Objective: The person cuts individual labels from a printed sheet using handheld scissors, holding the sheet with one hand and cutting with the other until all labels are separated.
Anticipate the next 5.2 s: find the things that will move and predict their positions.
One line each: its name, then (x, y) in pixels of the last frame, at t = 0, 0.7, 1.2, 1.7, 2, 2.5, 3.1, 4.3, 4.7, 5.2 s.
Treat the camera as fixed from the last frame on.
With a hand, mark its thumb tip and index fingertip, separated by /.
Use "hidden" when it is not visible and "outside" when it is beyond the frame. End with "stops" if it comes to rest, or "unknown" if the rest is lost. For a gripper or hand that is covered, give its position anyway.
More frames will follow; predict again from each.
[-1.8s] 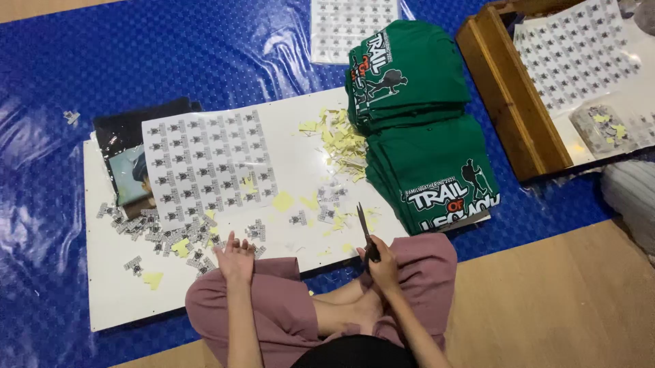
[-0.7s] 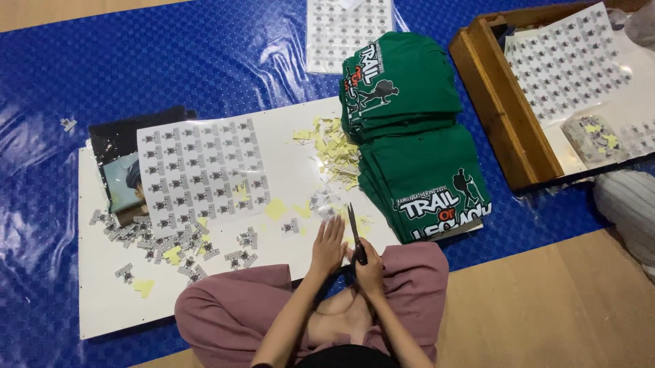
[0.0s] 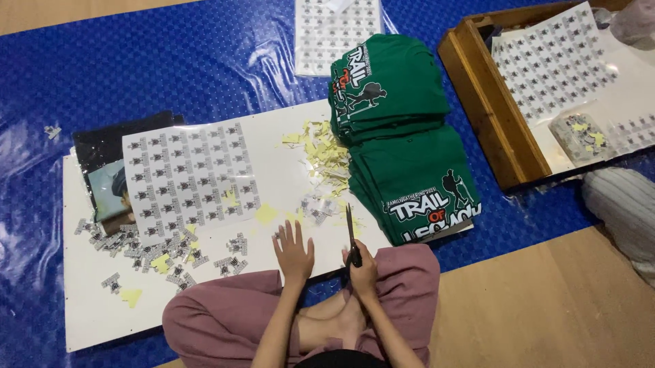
black-handled scissors: (352, 243) (353, 241) (354, 241) (353, 241) (350, 243) (323, 265) (306, 313) (309, 320) stops
small printed label: hidden hidden (287, 250) (267, 249) (285, 263) (314, 281) (271, 277) (284, 290) (285, 289) (289, 288)
small yellow paper scrap: (294, 218) (309, 232) (306, 241) stops
left hand: (312, 240)/(297, 221) (307, 243)/(303, 228) (299, 254)/(275, 239) (266, 249)/(255, 249) (282, 263)/(282, 257) (311, 289)/(312, 294) (271, 290)/(282, 302) (291, 307)/(293, 318) (293, 306)/(294, 321) (292, 304)/(294, 313)
right hand: (343, 249)/(353, 239) (344, 250)/(354, 239) (344, 250)/(354, 239) (340, 250)/(353, 239) (336, 258)/(352, 241) (312, 275)/(320, 254) (302, 347)/(296, 316) (323, 358)/(292, 314) (327, 357)/(293, 311) (332, 357)/(298, 327)

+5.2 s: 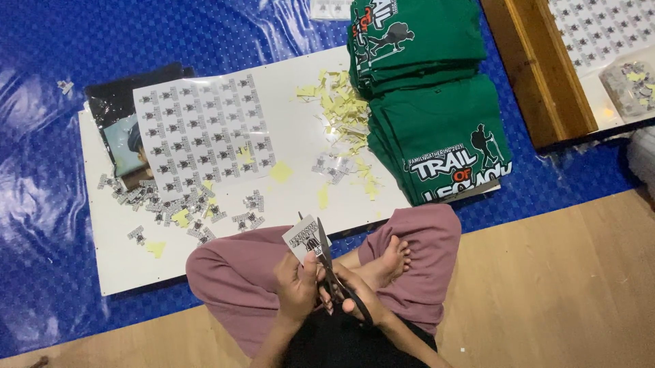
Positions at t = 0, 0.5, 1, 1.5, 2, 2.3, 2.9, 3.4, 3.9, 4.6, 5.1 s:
black-handled scissors: (330, 271) (331, 274) (333, 274) (332, 275) (333, 276) (332, 276) (332, 270) (349, 258) (326, 266) stops
small printed label: (307, 240) (310, 241) (312, 244) (313, 245) (313, 246) (312, 246) (305, 243) (297, 236) (297, 229) (307, 237) (306, 241)
left hand: (310, 256)/(312, 265) (313, 258)/(315, 269) (312, 260)/(319, 255) (313, 261)/(320, 257) (313, 261)/(316, 267) (312, 261)/(314, 271) (305, 255)/(309, 248) (290, 244)/(286, 248) (295, 242)/(289, 258) (306, 252)/(295, 271) (306, 256)/(296, 275)
right hand: (350, 307)/(316, 279) (352, 309)/(314, 276) (355, 309)/(320, 284) (355, 311)/(322, 290) (356, 313)/(322, 291) (354, 312)/(322, 289) (348, 305)/(326, 279) (349, 287)/(341, 252) (334, 302)/(313, 270) (344, 300)/(317, 266) (348, 312)/(311, 278)

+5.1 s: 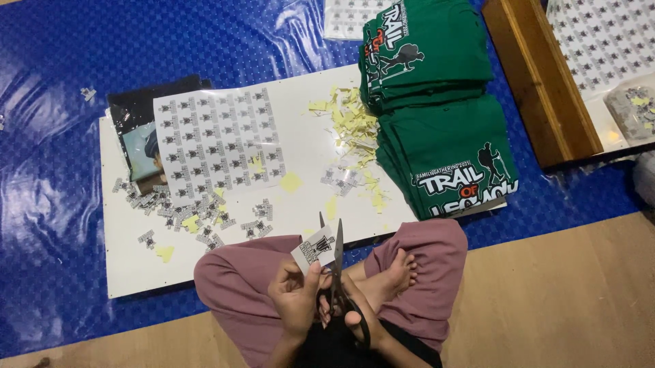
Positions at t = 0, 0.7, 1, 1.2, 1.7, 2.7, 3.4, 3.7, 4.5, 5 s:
small printed label: (316, 249) (320, 252) (319, 252) (321, 252) (320, 253) (322, 253) (323, 256) (323, 256) (315, 270) (317, 275)
left hand: (315, 264)/(305, 283) (319, 268)/(305, 285) (318, 267)/(304, 283) (318, 268)/(301, 285) (317, 268)/(304, 282) (319, 268)/(302, 287) (320, 271)/(307, 286) (320, 271)/(309, 284) (322, 265)/(321, 274) (323, 267)/(317, 281)
right hand: (357, 320)/(320, 286) (362, 316)/(324, 273) (360, 317)/(325, 278) (362, 316)/(323, 281) (362, 318)/(325, 285) (358, 315)/(323, 281) (359, 312)/(324, 272) (360, 316)/(323, 273) (355, 317)/(333, 294) (367, 317)/(322, 284)

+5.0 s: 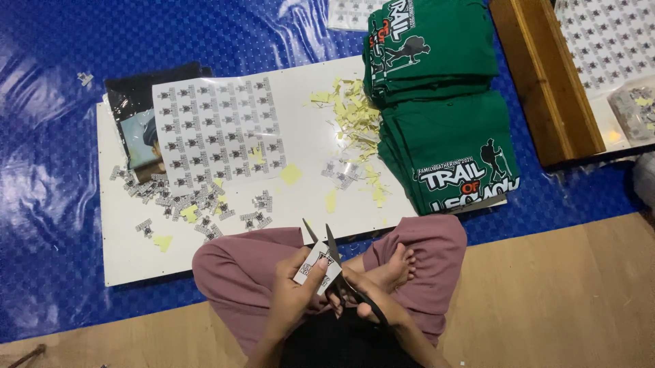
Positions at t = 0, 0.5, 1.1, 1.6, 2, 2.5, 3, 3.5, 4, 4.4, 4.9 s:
black-handled scissors: (340, 274) (341, 275) (342, 274) (341, 274) (341, 275) (340, 273) (339, 274) (340, 274) (340, 274) (345, 273) (369, 250)
small printed label: (318, 268) (320, 269) (332, 269) (337, 271) (335, 272) (336, 271) (336, 270) (339, 270) (330, 269) (322, 268) (324, 280)
left hand: (325, 260)/(318, 274) (327, 262)/(321, 276) (331, 263)/(335, 273) (335, 262)/(334, 281) (332, 263)/(328, 282) (335, 262)/(333, 280) (335, 260)/(338, 276) (337, 262)/(336, 279) (327, 259)/(329, 276) (321, 258)/(320, 275) (334, 273)/(332, 274)
right hand: (369, 311)/(323, 277) (367, 312)/(328, 276) (365, 311)/(329, 268) (365, 309)/(327, 277) (368, 310)/(329, 301) (356, 314)/(330, 309) (354, 315)/(330, 307) (350, 318)/(325, 294) (352, 314)/(323, 272) (355, 311)/(337, 281) (342, 266)/(357, 252)

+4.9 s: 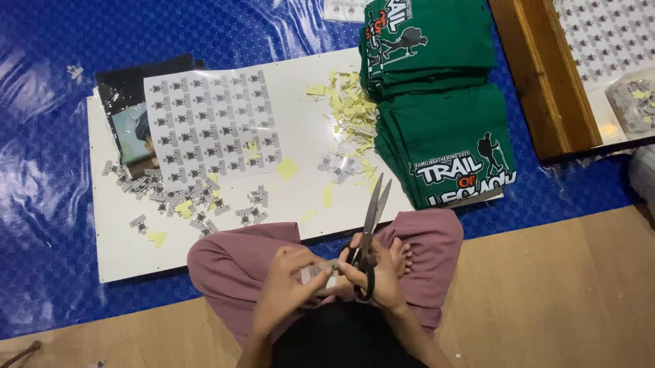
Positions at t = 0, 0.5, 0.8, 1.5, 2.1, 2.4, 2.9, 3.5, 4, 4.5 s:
black-handled scissors: (365, 245) (366, 240) (357, 248) (333, 270) (335, 272) (335, 272) (335, 273) (335, 273) (335, 270) (331, 259)
small printed label: (320, 276) (323, 265) (297, 254) (311, 259) (313, 261) (314, 261) (316, 263) (317, 263) (315, 258) (308, 240)
left hand: (330, 269)/(328, 269) (331, 260)/(326, 259) (302, 246)/(299, 263) (313, 252)/(313, 259) (315, 254)/(316, 261) (317, 254)/(315, 265) (318, 256)/(315, 264) (320, 256)/(317, 268) (318, 252)/(315, 266) (314, 233)/(312, 237)
right hand: (339, 261)/(353, 247) (341, 258)/(355, 244) (339, 281)/(342, 250) (343, 313)/(319, 252) (343, 315)/(322, 254) (344, 314)/(325, 255) (344, 314)/(328, 256) (350, 313)/(324, 254) (349, 311)/(332, 257) (348, 291)/(313, 259)

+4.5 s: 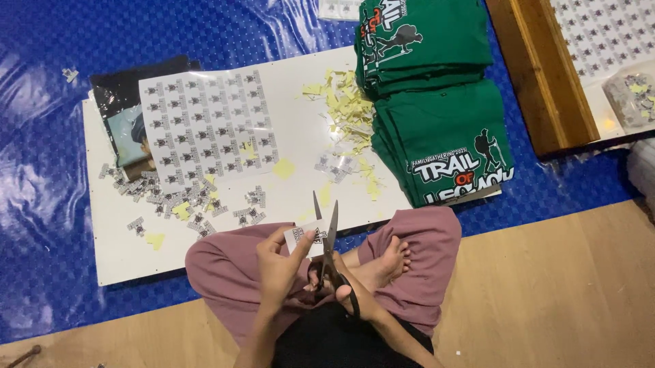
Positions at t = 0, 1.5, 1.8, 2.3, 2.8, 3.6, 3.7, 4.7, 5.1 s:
left hand: (311, 232)/(309, 236) (311, 235)/(305, 253) (312, 234)/(306, 253) (305, 234)/(302, 240) (303, 234)/(298, 239) (312, 243)/(306, 245) (310, 242)/(305, 245) (302, 234)/(296, 230) (302, 240)/(294, 218)
right hand: (346, 291)/(311, 259) (338, 290)/(319, 252) (340, 290)/(322, 250) (339, 295)/(316, 259) (340, 297)/(316, 262) (341, 298)/(319, 260) (341, 298)/(317, 260) (340, 301)/(313, 263) (348, 305)/(317, 263)

